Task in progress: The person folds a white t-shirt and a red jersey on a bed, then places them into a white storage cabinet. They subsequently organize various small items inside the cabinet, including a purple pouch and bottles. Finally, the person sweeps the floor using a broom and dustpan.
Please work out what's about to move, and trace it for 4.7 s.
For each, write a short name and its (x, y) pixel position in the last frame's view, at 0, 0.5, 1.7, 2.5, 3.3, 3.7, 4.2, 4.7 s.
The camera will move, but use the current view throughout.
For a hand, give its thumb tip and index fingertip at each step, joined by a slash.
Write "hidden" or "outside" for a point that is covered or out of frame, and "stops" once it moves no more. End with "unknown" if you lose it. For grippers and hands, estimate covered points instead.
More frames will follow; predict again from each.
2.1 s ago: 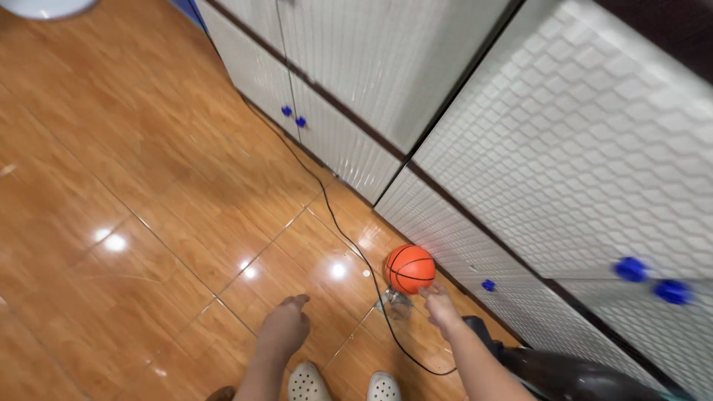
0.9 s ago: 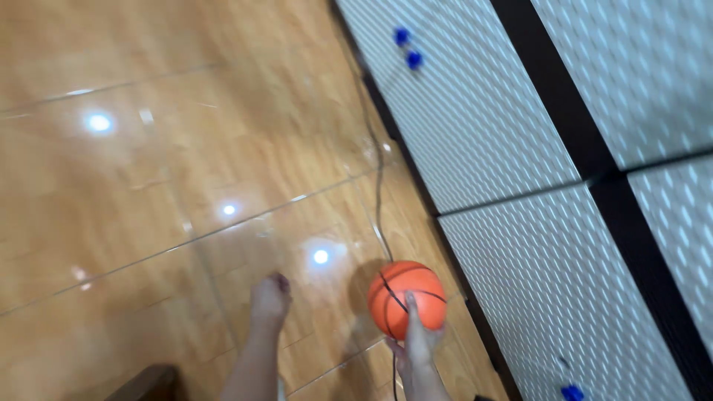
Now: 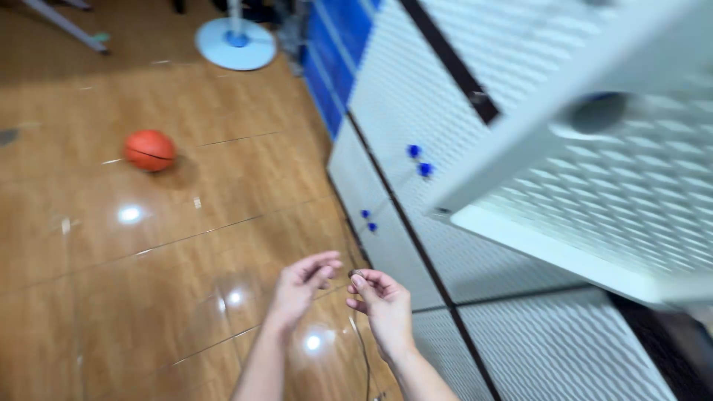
small dark metal trinket: (353, 274) (680, 265) hidden hidden hidden hidden hidden hidden
white cabinet door with blue knob: (607, 184) (607, 184) (607, 184) (607, 184) (668, 365) outside outside (710, 313)
left hand: (329, 269)/(335, 256) (379, 261)/(397, 256) (527, 263)/(547, 249) (144, 230)/(158, 184) (535, 235)/(581, 242) (496, 234)/(514, 244) (602, 390)/outside (613, 389)/outside
right hand: (359, 280)/(356, 276) (687, 278)/(694, 263) (576, 247)/(577, 245) (275, 262)/(253, 199) (343, 195)/(383, 165) (564, 362)/(629, 359) outside outside

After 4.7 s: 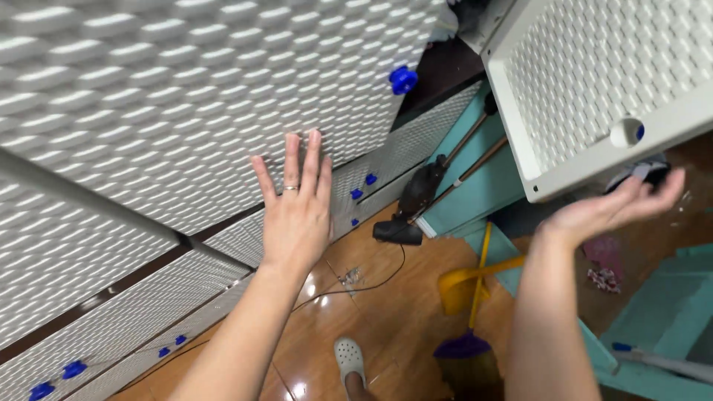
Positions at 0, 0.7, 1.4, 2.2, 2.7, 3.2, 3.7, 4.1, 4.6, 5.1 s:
white cabinet door with blue knob: (223, 111) hidden hidden hidden hidden hidden outside stops
white cabinet door with blue knob: (602, 84) hidden hidden hidden hidden hidden outside stops
yellow long-handled dustpan: (466, 287) (466, 287) (461, 296) (347, 315) (271, 354) (254, 390) (256, 353) (246, 384) (287, 317) (299, 291)
yellow and purple broom: (470, 331) (470, 331) (475, 369) (372, 339) (274, 330) outside (239, 379) outside (312, 318) (324, 266)
brown wooden room door: hidden outside outside outside outside outside (611, 311) (564, 268) (635, 182) (672, 172)
left hand: (320, 202)/(325, 157) (403, 282)/(407, 259) (555, 298)/(560, 272) (383, 317)/(394, 284) (257, 389)/(254, 353) (234, 395)/(223, 360) outside/(176, 376) (206, 393)/(195, 358) (298, 305)/(289, 289) (301, 288)/(281, 244)
right hand: (629, 185)/(646, 170) (462, 319)/(466, 310) (482, 295)/(497, 283) (374, 322)/(380, 314) (331, 400)/(346, 350) outside (685, 385)/outside (665, 224)/(711, 153) outside outside

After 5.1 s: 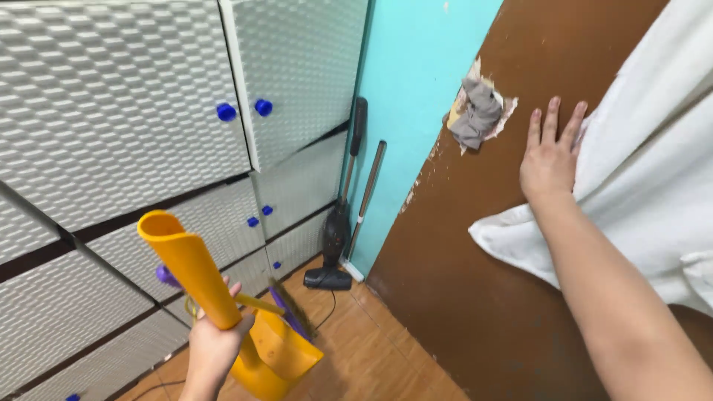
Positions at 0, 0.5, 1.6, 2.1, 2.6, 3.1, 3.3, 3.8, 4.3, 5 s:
yellow long-handled dustpan: (262, 351) (295, 366) (290, 356) (294, 338) (278, 332) (290, 339) (283, 347) (249, 370) (205, 369) (191, 357)
yellow and purple broom: (273, 309) (322, 332) outside (339, 372) (339, 361) (409, 311) (342, 363) (332, 287) (361, 268) (424, 315)
brown wooden room door: (501, 212) (449, 276) stops
left hand: (249, 317)/(236, 285) (309, 386)/(320, 364) (246, 379)/(250, 351) (240, 364)/(261, 327) (225, 356)/(237, 333) (246, 369)/(244, 347) (231, 379)/(227, 355) outside outside/(127, 400) outside/(131, 377)
right hand: (534, 153)/(536, 108) (321, 329)/(304, 336) outside outside outside (422, 380)/(423, 359) outside (353, 348)/(353, 324) (395, 321)/(398, 303) (465, 383)/(464, 384)

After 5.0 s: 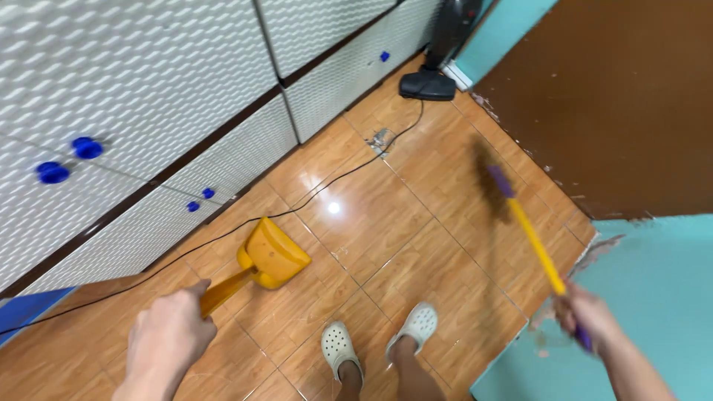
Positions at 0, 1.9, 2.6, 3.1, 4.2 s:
yellow long-handled dustpan: (271, 256) (342, 253) (382, 216) (382, 236) (417, 244)
yellow and purple broom: (518, 214) hidden (406, 332) (353, 294) (363, 391)
left hand: (198, 323)/(203, 278) (263, 265)/(275, 235) (315, 195)/(336, 190) (339, 203)/(352, 209) (405, 203)/(428, 216)

